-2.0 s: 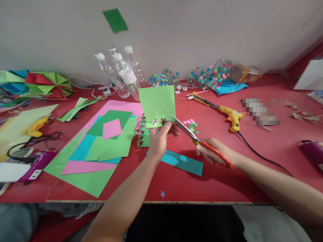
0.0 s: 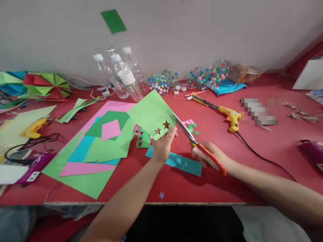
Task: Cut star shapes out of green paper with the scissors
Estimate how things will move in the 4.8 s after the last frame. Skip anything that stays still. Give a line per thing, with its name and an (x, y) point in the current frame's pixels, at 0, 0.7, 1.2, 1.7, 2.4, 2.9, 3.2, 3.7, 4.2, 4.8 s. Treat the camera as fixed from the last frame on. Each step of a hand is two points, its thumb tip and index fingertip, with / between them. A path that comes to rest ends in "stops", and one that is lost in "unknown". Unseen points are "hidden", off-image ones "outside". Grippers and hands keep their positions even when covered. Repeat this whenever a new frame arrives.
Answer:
light green paper with star cutouts: (153, 115) (157, 115) (154, 114) (155, 111) (153, 107) (160, 100) (157, 101) (161, 97) (154, 94) (162, 95)
left hand: (174, 126)/(175, 132) (170, 121)/(173, 123) (168, 121)/(171, 122) (162, 118)/(163, 120) (166, 119)/(170, 125) (167, 121)/(165, 125) (167, 120)/(165, 124) (168, 120)/(165, 123) (162, 118)/(161, 122) (167, 120)/(166, 124)
right hand: (190, 149)/(200, 160) (193, 142)/(197, 154) (191, 143)/(200, 153) (190, 144)/(200, 154) (189, 149)/(198, 155) (190, 148)/(200, 156) (189, 151)/(202, 156) (189, 150)/(202, 156) (189, 153)/(198, 159) (191, 150)/(199, 157)

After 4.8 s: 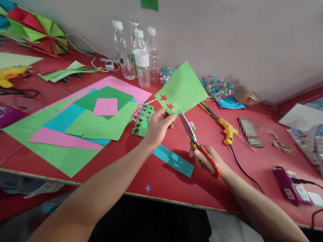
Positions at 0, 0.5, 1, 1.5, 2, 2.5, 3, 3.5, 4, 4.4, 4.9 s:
light green paper with star cutouts: (181, 89) (184, 90) (190, 95) (193, 101) (195, 103) (195, 104) (194, 104) (188, 98) (187, 96) (188, 98) (180, 93)
left hand: (177, 115)/(175, 118) (177, 115)/(176, 118) (177, 115)/(177, 118) (176, 116)/(173, 121) (177, 115)/(174, 121) (176, 114)/(173, 122) (176, 114)/(172, 122) (174, 114)/(171, 123) (175, 116)/(174, 124) (175, 116)/(173, 124) (177, 117)/(176, 124)

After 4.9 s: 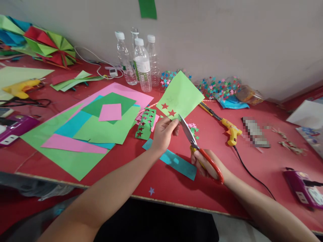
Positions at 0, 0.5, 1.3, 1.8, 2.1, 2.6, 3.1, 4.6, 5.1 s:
light green paper with star cutouts: (180, 96) (178, 98) (184, 96) (196, 109) (195, 118) (195, 124) (195, 125) (194, 123) (193, 109)
left hand: (178, 120)/(178, 126) (178, 120)/(179, 126) (177, 119)/(176, 126) (177, 117)/(175, 121) (175, 117)/(174, 120) (177, 117)/(175, 122) (177, 118)/(174, 122) (175, 117)/(173, 120) (177, 118)/(174, 124)

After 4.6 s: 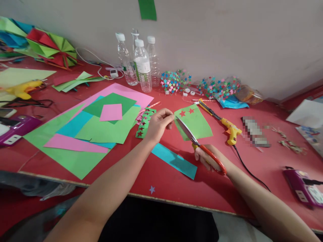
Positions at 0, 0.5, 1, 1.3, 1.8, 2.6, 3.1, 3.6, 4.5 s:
light green paper with star cutouts: (193, 122) (193, 109) (195, 109) (193, 110) (197, 115) (194, 122) (192, 122) (180, 128) (181, 129)

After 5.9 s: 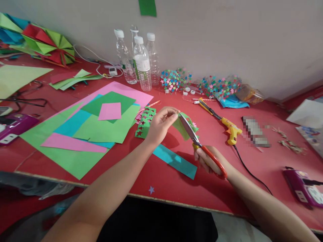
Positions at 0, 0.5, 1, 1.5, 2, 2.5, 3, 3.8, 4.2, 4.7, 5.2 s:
light green paper with star cutouts: (184, 126) (182, 129) (183, 129) (183, 130) (183, 130) (183, 129) (185, 128) (182, 131) (183, 129) (183, 129) (191, 125)
left hand: (177, 114)/(177, 117) (176, 114)/(176, 118) (177, 116)/(178, 120) (177, 116)/(177, 120) (176, 116)/(177, 120) (176, 117)/(177, 121) (178, 119)/(177, 123) (174, 120)/(172, 126) (175, 118)/(175, 125) (177, 118)/(176, 124) (178, 119)/(178, 123)

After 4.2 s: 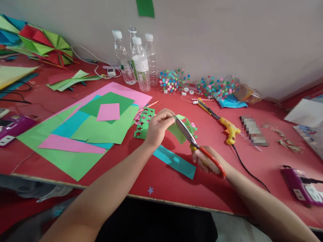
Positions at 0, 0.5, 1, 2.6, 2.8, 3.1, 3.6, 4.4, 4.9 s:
light green paper with star cutouts: (181, 129) (182, 129) (189, 125) (207, 120) (206, 121) (197, 129) (194, 134) (169, 109) (173, 110)
red and yellow handled scissors: (194, 143) (193, 145) (193, 145) (231, 124) (230, 123) (220, 125) (220, 125) (201, 137) (198, 140)
left hand: (174, 118)/(173, 125) (175, 118)/(175, 124) (176, 120)/(177, 124) (194, 133)/(193, 135) (194, 129)/(193, 129) (190, 125)/(190, 126) (190, 137)/(193, 133) (174, 117)/(174, 120) (176, 118)/(175, 125)
right hand: (193, 149)/(196, 162) (192, 149)/(193, 165) (191, 150)/(194, 164) (216, 128)/(217, 132) (216, 129)/(216, 131) (208, 133)/(210, 137) (206, 135)/(209, 144) (195, 145)/(202, 153) (193, 148)/(204, 159)

